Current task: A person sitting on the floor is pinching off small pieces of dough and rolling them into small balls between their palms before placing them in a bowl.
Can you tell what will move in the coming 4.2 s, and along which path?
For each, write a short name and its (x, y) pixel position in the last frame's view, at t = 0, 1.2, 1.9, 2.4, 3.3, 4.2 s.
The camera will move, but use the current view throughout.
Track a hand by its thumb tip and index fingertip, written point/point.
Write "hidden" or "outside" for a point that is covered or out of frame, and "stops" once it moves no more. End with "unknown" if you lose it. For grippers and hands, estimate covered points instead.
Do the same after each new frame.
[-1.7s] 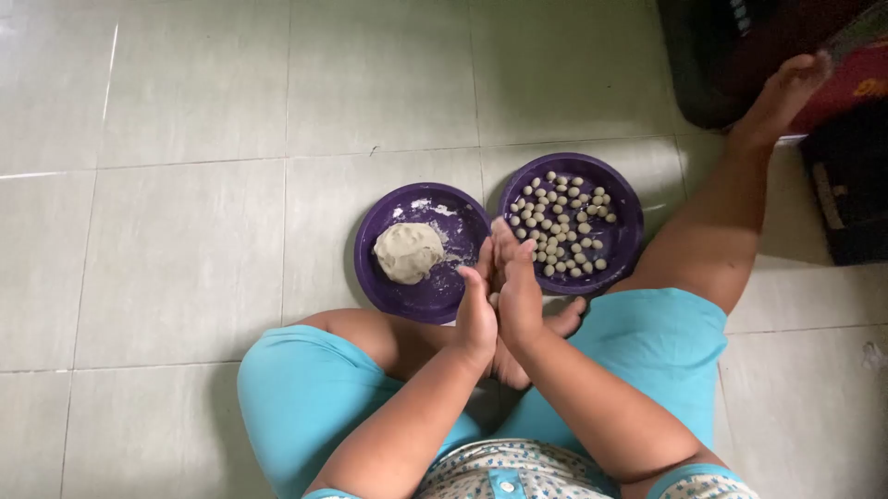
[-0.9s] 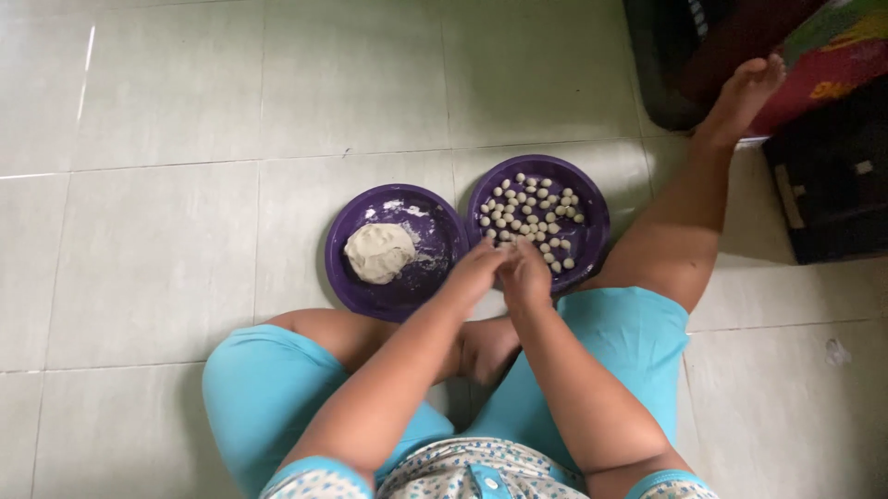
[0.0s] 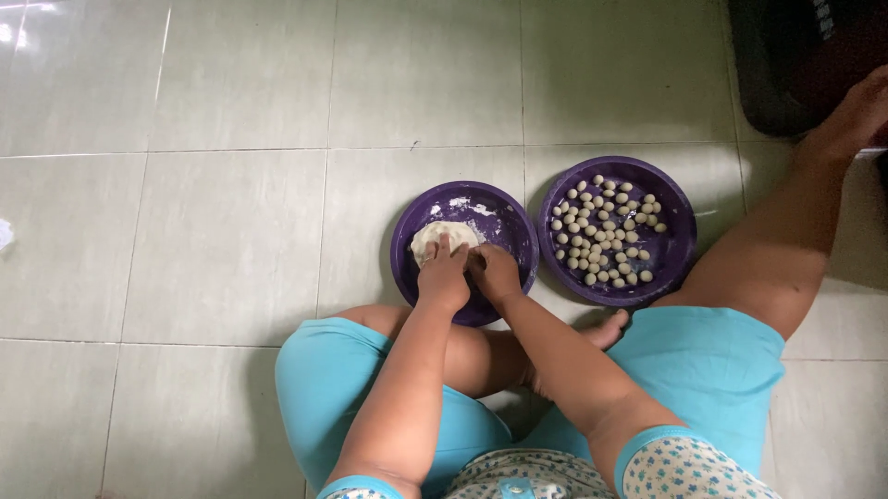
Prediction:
small dough ball: hidden hidden (507, 270) (513, 266) (505, 267) (537, 263)
left hand: (452, 283)/(464, 247) (454, 283)/(464, 245) (487, 245)/(483, 225) (508, 266)/(509, 257) (501, 260)/(503, 255) (455, 258)/(447, 250)
right hand: (466, 261)/(466, 256) (480, 263)/(480, 263) (513, 262)/(503, 269) (514, 267)/(515, 261) (511, 265)/(511, 255) (545, 252)/(530, 255)

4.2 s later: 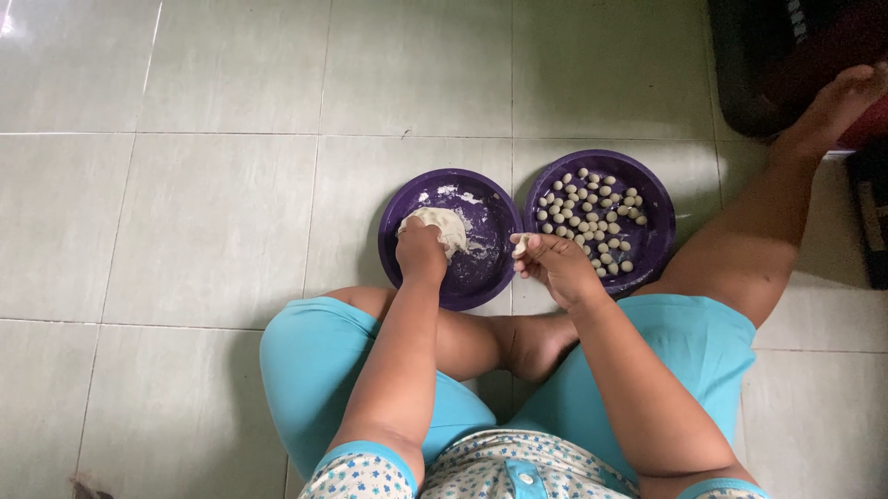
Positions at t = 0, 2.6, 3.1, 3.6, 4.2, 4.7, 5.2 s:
left hand: (442, 244)/(434, 236) (463, 244)/(480, 194) (444, 242)/(477, 192) (452, 243)/(486, 185) (513, 250)/(488, 191) (469, 247)/(486, 193) (468, 247)/(494, 193)
right hand: (528, 235)/(514, 239) (556, 248)/(526, 195) (555, 267)/(527, 207) (541, 277)/(519, 220) (560, 260)/(529, 206) (543, 256)/(531, 209) (542, 258)/(520, 212)

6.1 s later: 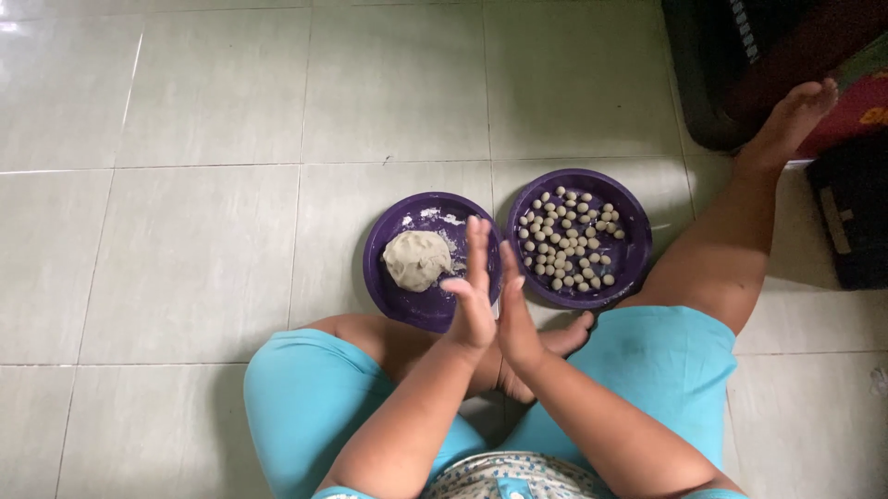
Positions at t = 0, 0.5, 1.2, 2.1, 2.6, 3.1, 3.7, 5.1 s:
small dough ball: hidden (497, 324) hidden (495, 326) (498, 320) (494, 315) (488, 326) (522, 274)
left hand: (445, 285)/(473, 219) (441, 280)/(480, 219) (455, 280)/(483, 223) (458, 262)/(489, 222) (440, 275)/(467, 219) (438, 270)/(465, 219) (442, 262)/(471, 215) (445, 259)/(492, 252)
right hand: (523, 273)/(510, 237) (527, 281)/(517, 242) (526, 275)/(516, 232) (517, 275)/(510, 240) (523, 275)/(515, 243) (514, 277)/(510, 243) (504, 286)/(504, 247) (545, 256)/(523, 268)

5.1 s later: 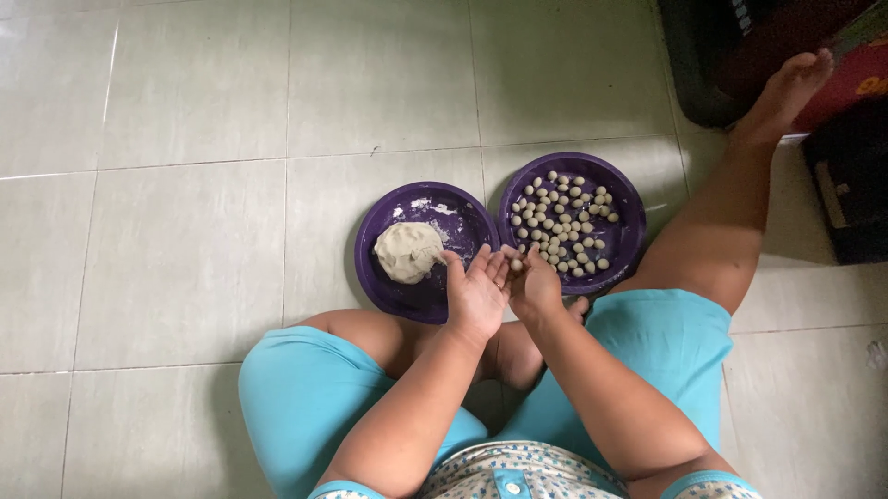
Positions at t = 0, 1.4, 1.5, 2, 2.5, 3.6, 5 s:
small dough ball: hidden hidden hidden (445, 255) (438, 271) (490, 332) hidden
left hand: (436, 252)/(485, 243) (413, 286)/(418, 246) (411, 287)/(417, 247) (409, 287)/(416, 246) (427, 281)/(419, 243) (414, 259)/(476, 221) (474, 288)/(481, 239)
right hand: (538, 245)/(517, 258) (439, 271)/(439, 245) (439, 265)/(440, 250) (440, 262)/(442, 244) (435, 270)/(433, 280) (499, 230)/(484, 200) (547, 256)/(514, 215)

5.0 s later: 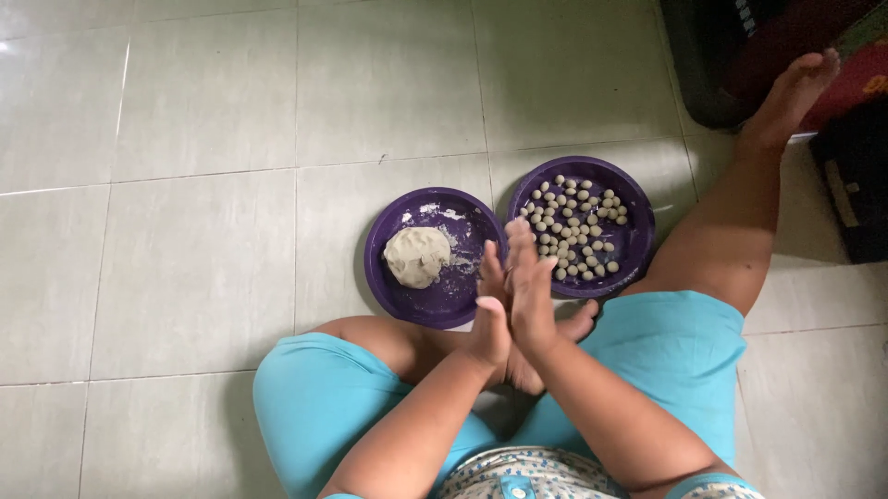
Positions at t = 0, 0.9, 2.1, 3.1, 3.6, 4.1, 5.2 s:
left hand: (481, 297)/(488, 248) (473, 273)/(490, 226) (498, 261)/(504, 226) (495, 275)/(509, 240) (495, 275)/(508, 238) (487, 278)/(509, 242) (452, 267)/(490, 223)
right hand: (554, 264)/(520, 223) (543, 257)/(512, 229) (545, 246)/(524, 217) (534, 256)/(521, 223) (543, 255)/(531, 221) (557, 248)/(547, 215) (572, 241)/(541, 207)

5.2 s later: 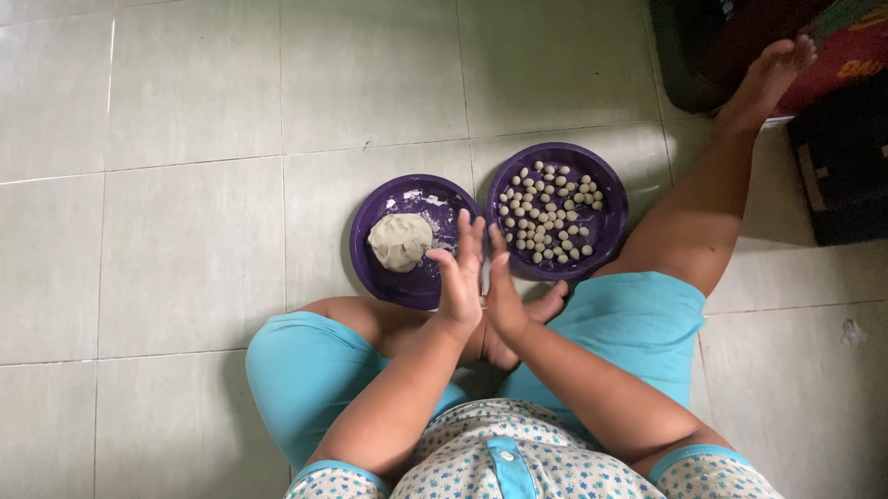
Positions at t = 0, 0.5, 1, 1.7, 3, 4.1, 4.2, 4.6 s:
small dough ball: (483, 301) hidden hidden (497, 279) hidden hidden hidden hidden
left hand: (427, 257)/(466, 214) (433, 251)/(462, 214) (447, 251)/(475, 221) (429, 249)/(499, 234) (386, 232)/(366, 219) (403, 285)/(401, 244) stops
right hand: (537, 233)/(513, 199) (516, 240)/(498, 218) (522, 245)/(509, 217) (505, 252)/(491, 243) (496, 250)/(496, 245) (426, 244)/(428, 239) (426, 242)/(427, 239) (429, 252)/(426, 241)

